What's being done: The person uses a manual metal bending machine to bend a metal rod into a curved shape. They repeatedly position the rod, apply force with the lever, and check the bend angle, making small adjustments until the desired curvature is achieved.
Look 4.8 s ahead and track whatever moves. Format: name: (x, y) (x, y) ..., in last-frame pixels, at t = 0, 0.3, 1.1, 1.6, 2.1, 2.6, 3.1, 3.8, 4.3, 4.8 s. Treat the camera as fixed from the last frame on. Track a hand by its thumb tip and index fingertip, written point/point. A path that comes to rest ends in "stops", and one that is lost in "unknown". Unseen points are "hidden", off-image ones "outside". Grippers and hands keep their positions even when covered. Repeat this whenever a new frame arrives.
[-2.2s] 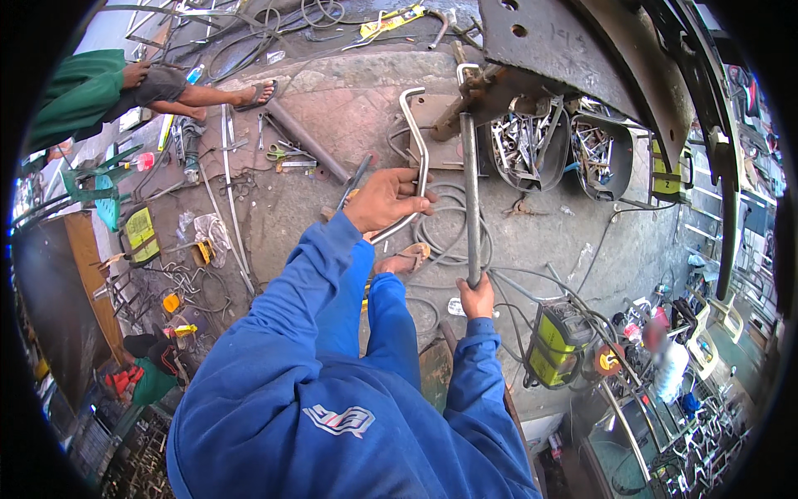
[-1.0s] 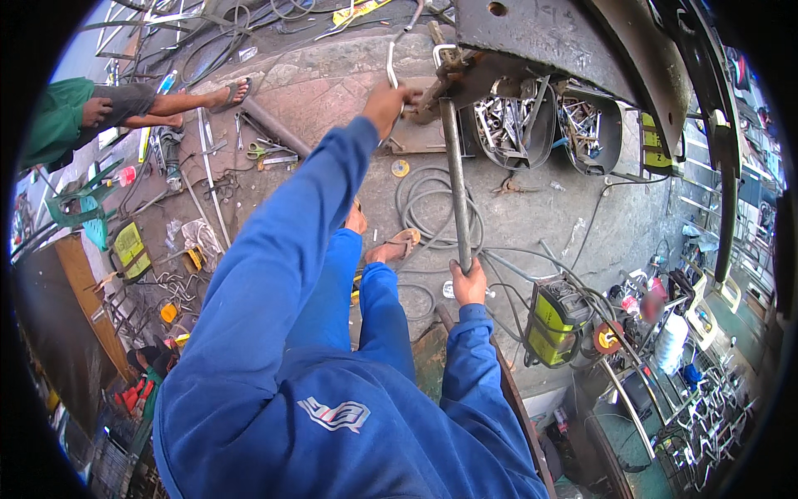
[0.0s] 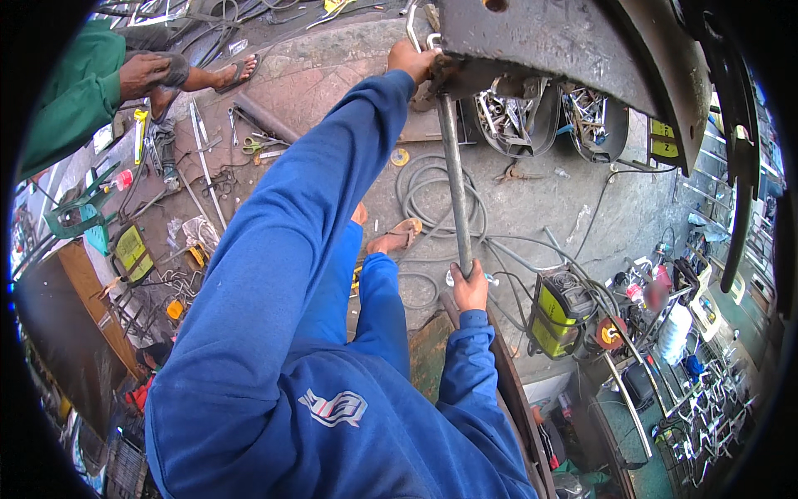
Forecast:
bent silver metal rod: (416, 46) (418, 44) (415, 51) (381, 153) (384, 146) (383, 145) (389, 157) (383, 64) (417, 29) (405, 37)
left hand: (438, 61)/(426, 60) (436, 48)/(427, 53) (434, 56)/(423, 59) (387, 161)/(392, 150) (388, 185)/(394, 168) (392, 180)/(392, 161) (398, 191)/(397, 170) (406, 67)/(410, 70) (440, 37)/(438, 45) (430, 49)/(422, 47)

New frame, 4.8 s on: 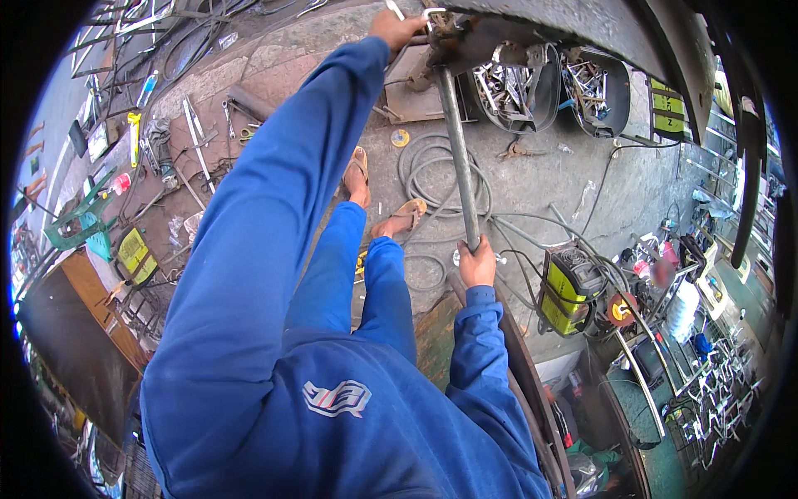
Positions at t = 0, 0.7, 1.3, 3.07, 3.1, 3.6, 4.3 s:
bent silver metal rod: (399, 15) (395, 143) (403, 139) (404, 110) (405, 110) (402, 108) (393, 78)
left hand: (425, 26)/(416, 24) (393, 142)/(408, 116) (405, 140)/(421, 113) (403, 113)/(422, 98) (404, 112)/(422, 98) (402, 107)/(420, 94) (394, 80)/(410, 71)

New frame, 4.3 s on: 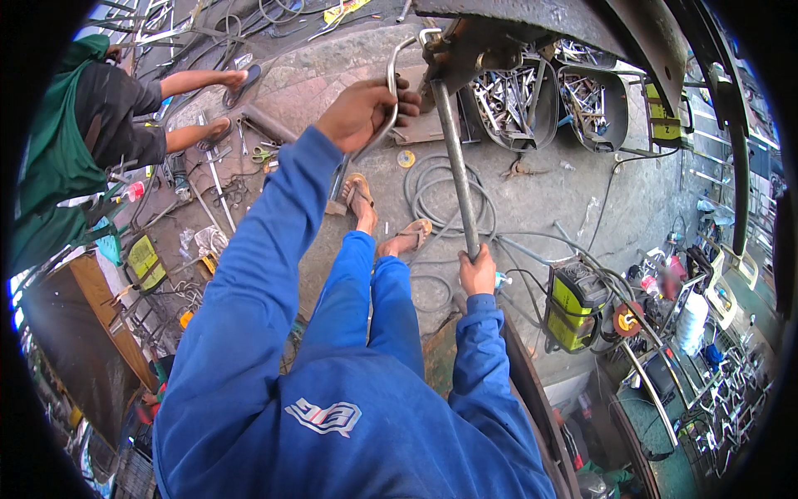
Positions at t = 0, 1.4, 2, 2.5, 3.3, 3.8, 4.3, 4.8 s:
bent silver metal rod: (393, 92) (392, 63) (389, 64) (394, 67) (425, 38) (369, 72) (395, 133) (395, 140)
left hand: (393, 94)/(408, 86) (376, 36)/(404, 56) (385, 57)/(401, 63) (394, 71)/(405, 72) (432, 26)/(440, 29) (370, 73)/(383, 69) (396, 160)/(406, 150) (398, 167)/(408, 155)

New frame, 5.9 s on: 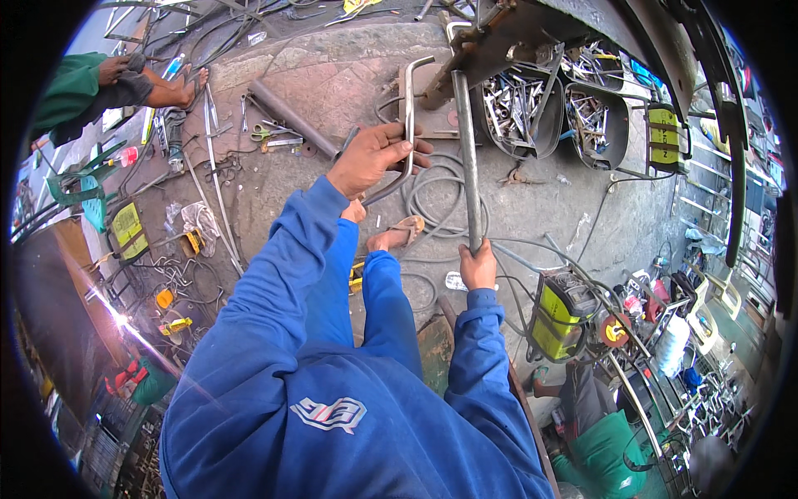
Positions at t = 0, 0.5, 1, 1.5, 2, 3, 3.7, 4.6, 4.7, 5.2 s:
bent silver metal rod: (410, 127) (408, 36) (437, 23) (437, 27) (385, 78) (411, 128) stops
left hand: (412, 143)/(422, 134) (430, 32)/(429, 37) (451, 34)/(450, 30) (454, 25)/(451, 24) (389, 89)/(400, 82) (412, 137)/(427, 121) (373, 103)/(429, 124) (362, 100)/(428, 124) stops

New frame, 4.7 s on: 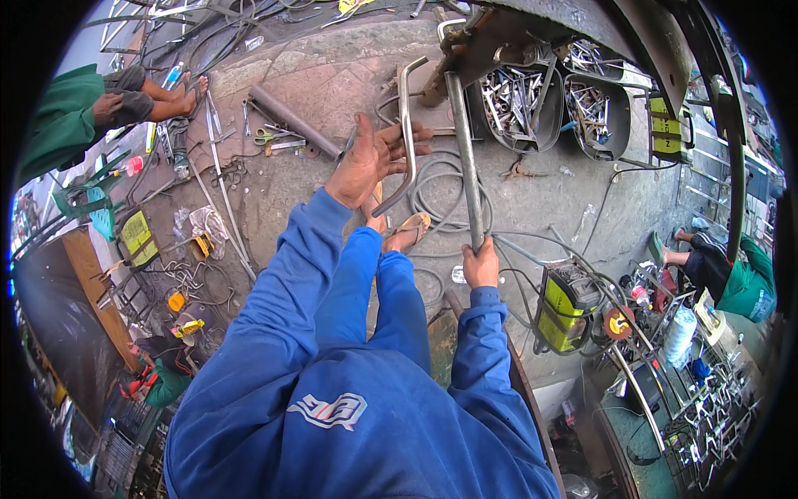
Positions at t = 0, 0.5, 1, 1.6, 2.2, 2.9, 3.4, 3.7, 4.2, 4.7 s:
bent silver metal rod: (408, 132) (409, 134) (409, 132) (411, 136) (412, 124) (438, 10) (434, 14) (440, 17) (386, 90) (429, 18)
left hand: (354, 111)/(422, 128) (355, 113)/(422, 128) (355, 110)/(422, 127) (411, 144)/(422, 138) (415, 145)/(420, 135) (448, 20)/(430, 20) (447, 14)/(437, 19) (436, 19)/(436, 29) (390, 92)/(396, 97) (447, 25)/(445, 29)

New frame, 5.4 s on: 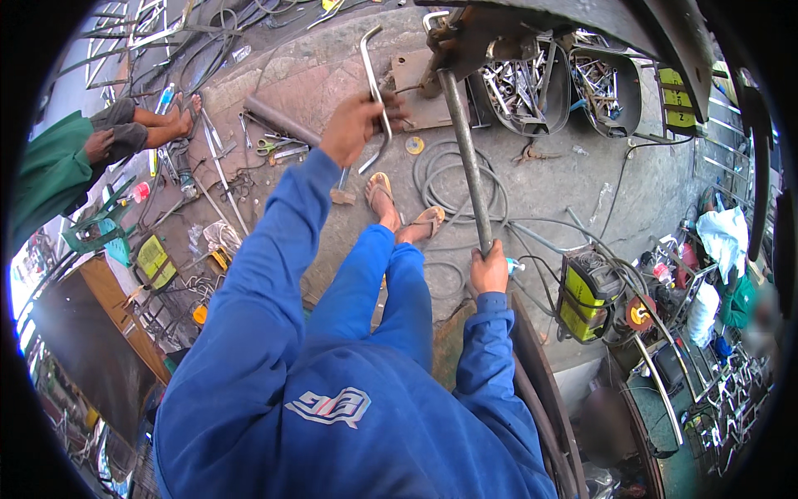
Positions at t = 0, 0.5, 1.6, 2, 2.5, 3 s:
bent silver metal rod: (378, 100) (391, 149) (387, 162) (388, 159) (411, 109) (437, 68)
straight grey steel pipe: (470, 162) (469, 157) (474, 159) (474, 158) (479, 157) (493, 153)
left hand: (381, 100)/(393, 95) (396, 156)/(403, 147) (394, 169)/(399, 160) (396, 168)/(400, 157) (415, 117)/(419, 108) (441, 74)/(447, 70)
right hand: (477, 250)/(490, 243) (474, 247)/(489, 242) (474, 247)/(491, 243) (474, 246)/(492, 241) (479, 248)/(497, 245) (485, 235)/(502, 243)

